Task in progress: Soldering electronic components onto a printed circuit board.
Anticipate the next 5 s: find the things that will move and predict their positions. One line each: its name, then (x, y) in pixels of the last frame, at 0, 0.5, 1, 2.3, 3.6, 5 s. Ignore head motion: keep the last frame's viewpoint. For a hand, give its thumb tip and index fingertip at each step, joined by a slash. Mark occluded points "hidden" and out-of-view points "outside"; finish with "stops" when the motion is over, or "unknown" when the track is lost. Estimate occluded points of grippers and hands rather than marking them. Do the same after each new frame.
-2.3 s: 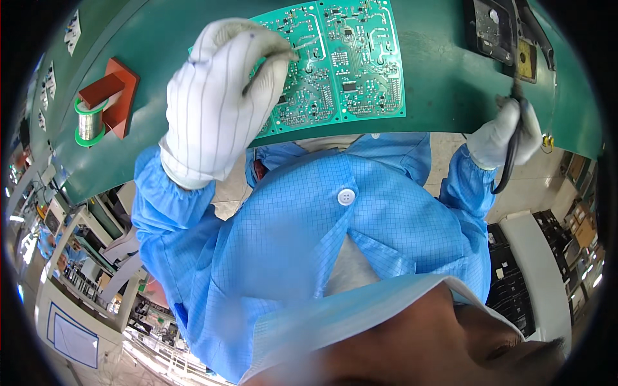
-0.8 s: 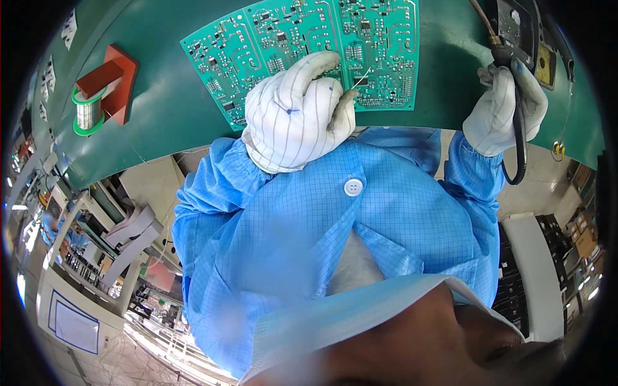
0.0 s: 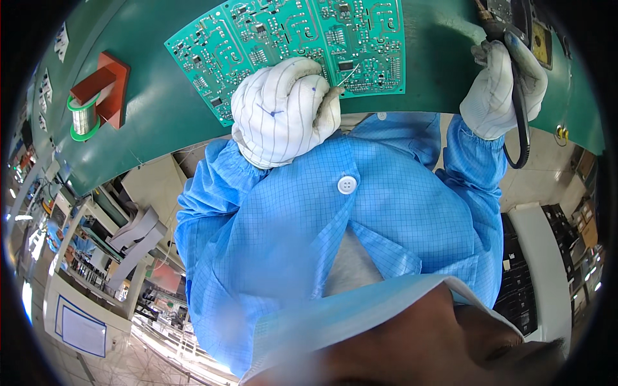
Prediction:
green and white printed circuit board panel: (285, 43) (285, 43) (288, 46) (298, 50) (340, 26) (336, 24)
thin solder wire: (343, 81) (342, 83) (339, 104) (284, 117) (222, 101) (158, 49)
left hand: (328, 90)/(322, 84) (329, 90)/(322, 85) (321, 115)/(316, 110) (272, 128)/(263, 118) (215, 59)/(182, 61) (209, 66)/(183, 73)
right hand: (499, 44)/(510, 44) (499, 47)/(508, 41) (505, 46)/(510, 37) (495, 38)/(505, 32) (464, 33)/(479, 21) (468, 34)/(498, 27)

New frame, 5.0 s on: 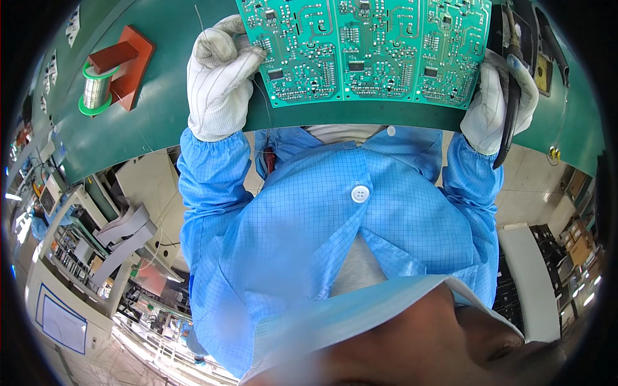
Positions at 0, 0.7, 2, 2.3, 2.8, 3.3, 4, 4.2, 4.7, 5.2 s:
green and white printed circuit board panel: (379, 41) (383, 43) (387, 41) (387, 41) (387, 39) (385, 39) (391, 33) stops
thin solder wire: (203, 27) (207, 26) (212, 25) (211, 28) (213, 28) (212, 29) (230, 22) stops
left hand: (252, 56)/(223, 58) (257, 61)/(223, 63) (261, 63)/(228, 63) (261, 65)/(227, 64) (265, 66)/(228, 67) (264, 66)/(229, 67) (273, 68)/(240, 67) (277, 67)/(242, 69) (274, 67)/(242, 65) (272, 65)/(257, 52)

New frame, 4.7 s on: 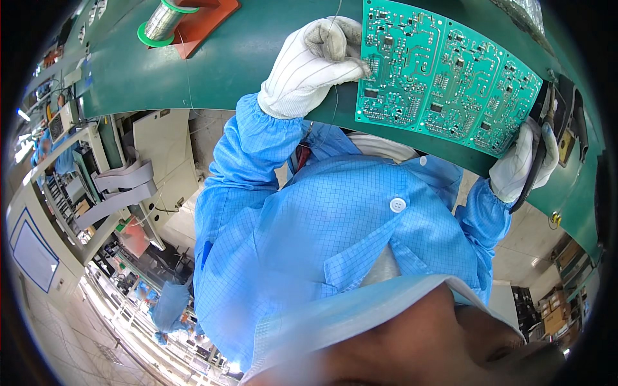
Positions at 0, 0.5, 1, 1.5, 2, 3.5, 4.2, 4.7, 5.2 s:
green and white printed circuit board panel: (462, 79) (461, 81) (460, 80) (457, 79) (458, 82) (447, 83) (453, 80) (456, 73) (460, 82)
black soldering iron: (547, 129) (546, 131) (546, 130) (545, 129) (545, 130) (550, 138) (546, 126) (544, 116) (463, 162)
thin solder wire: (337, 14) (333, 15) (333, 14) (328, 13) (331, 16) (313, 3) (334, 100) (332, 107) (412, 83)
left hand: (361, 71)/(331, 58) (360, 69)/(348, 52) (360, 62)/(347, 47) (363, 60)/(333, 45) (358, 63)/(326, 45) (349, 51)/(326, 40) (349, 63)/(324, 42) (371, 56)/(359, 39) (387, 82)/(392, 76)
right hand: (525, 128)/(544, 129) (525, 128)/(543, 129) (526, 131)/(536, 122) (526, 128)/(542, 127) (524, 127)/(532, 121) (523, 133)/(544, 134) (526, 130)/(534, 124) (523, 115)/(532, 105) (453, 164)/(472, 166)

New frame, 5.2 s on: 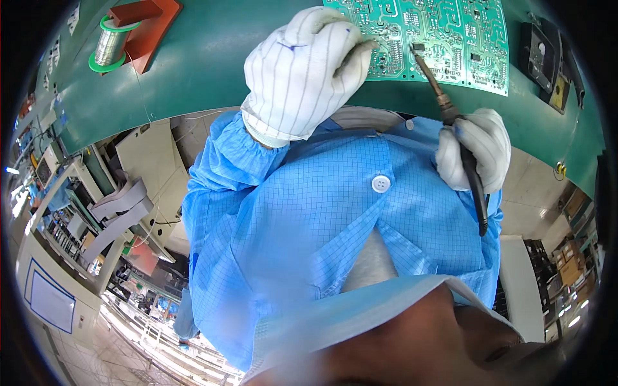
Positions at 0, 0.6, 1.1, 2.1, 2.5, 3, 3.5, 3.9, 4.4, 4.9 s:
green and white printed circuit board panel: (435, 29) (435, 29) (435, 29) (435, 29) (430, 26) (479, 22) (457, 9) (453, 9) (450, 12) (458, 18)
black soldering iron: (453, 120) (444, 114) (441, 111) (586, 112) hidden hidden hidden hidden hidden hidden
thin solder wire: (379, 41) (389, 53) (384, 52) (318, 17) outside outside outside outside outside outside
left hand: (350, 45)/(354, 37) (366, 62)/(366, 49) (373, 52)/(372, 47) (318, 30)/(315, 21) (326, 9)/(301, 4) outside outside outside outside outside
right hand: (443, 124)/(465, 123) (434, 120)/(450, 119) (431, 115)/(445, 115) (587, 122)/(586, 114) (509, 59)/(515, 53) (555, 75)/(554, 50) (526, 55)/(535, 39) (531, 58)/(535, 39) (535, 58)/(533, 37) (528, 57)/(533, 40)

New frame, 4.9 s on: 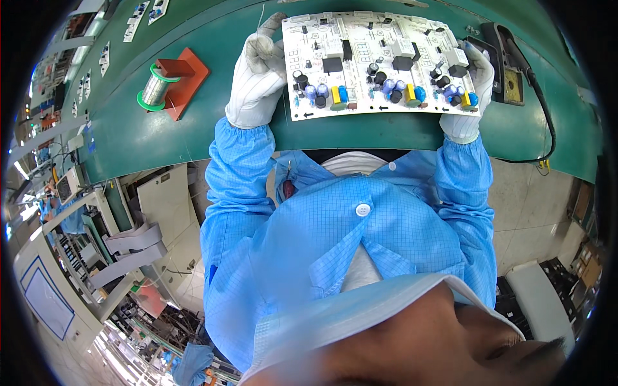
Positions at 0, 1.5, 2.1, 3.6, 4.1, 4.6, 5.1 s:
green and white printed circuit board panel: (383, 60) (379, 63) (389, 66) (374, 63) (373, 60) (376, 59) (399, 81)
thin solder wire: (262, 17) (257, 19) (260, 18) (251, 22) (253, 29) (255, 38) (257, 48)
left hand: (268, 46)/(282, 18) (287, 69)/(269, 42) (289, 68)/(268, 49) (278, 65)/(266, 47) (282, 64)/(267, 45) (283, 68)/(266, 48) (319, 109)/(272, 78)
right hand: (462, 66)/(465, 49) (448, 74)/(476, 65) (460, 86)/(497, 89) (455, 67)/(466, 53) (461, 66)/(463, 50) (468, 64)/(469, 47) (455, 66)/(461, 41)

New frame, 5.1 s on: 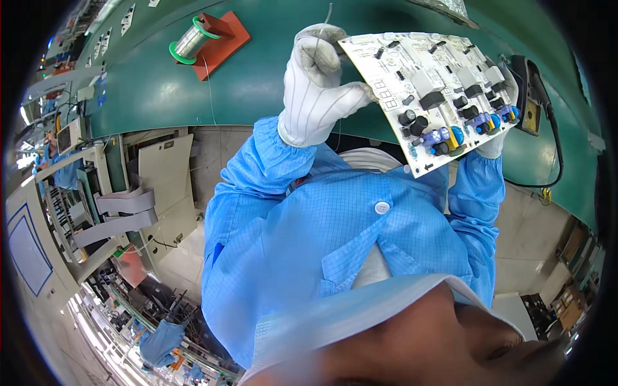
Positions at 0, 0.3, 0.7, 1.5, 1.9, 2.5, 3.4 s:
green and white printed circuit board panel: (446, 87) (453, 116) (484, 164) (436, 117) (438, 121) (434, 116) (429, 116)
thin solder wire: (325, 21) (337, 69) (403, 87) (357, 110) (363, 115) (324, 53) (344, 86)
left hand: (370, 93)/(330, 53) (383, 153)/(335, 110) (427, 111)/(407, 95) (351, 93)/(344, 107) (361, 97)/(345, 111) (360, 94)/(322, 76) (350, 91)/(334, 91)
right hand: (487, 88)/(496, 68) (504, 137)/(488, 125) (479, 123)/(448, 104) (479, 124)/(500, 114) (482, 135)/(500, 117) (484, 132)/(500, 120) (472, 129)/(486, 119)

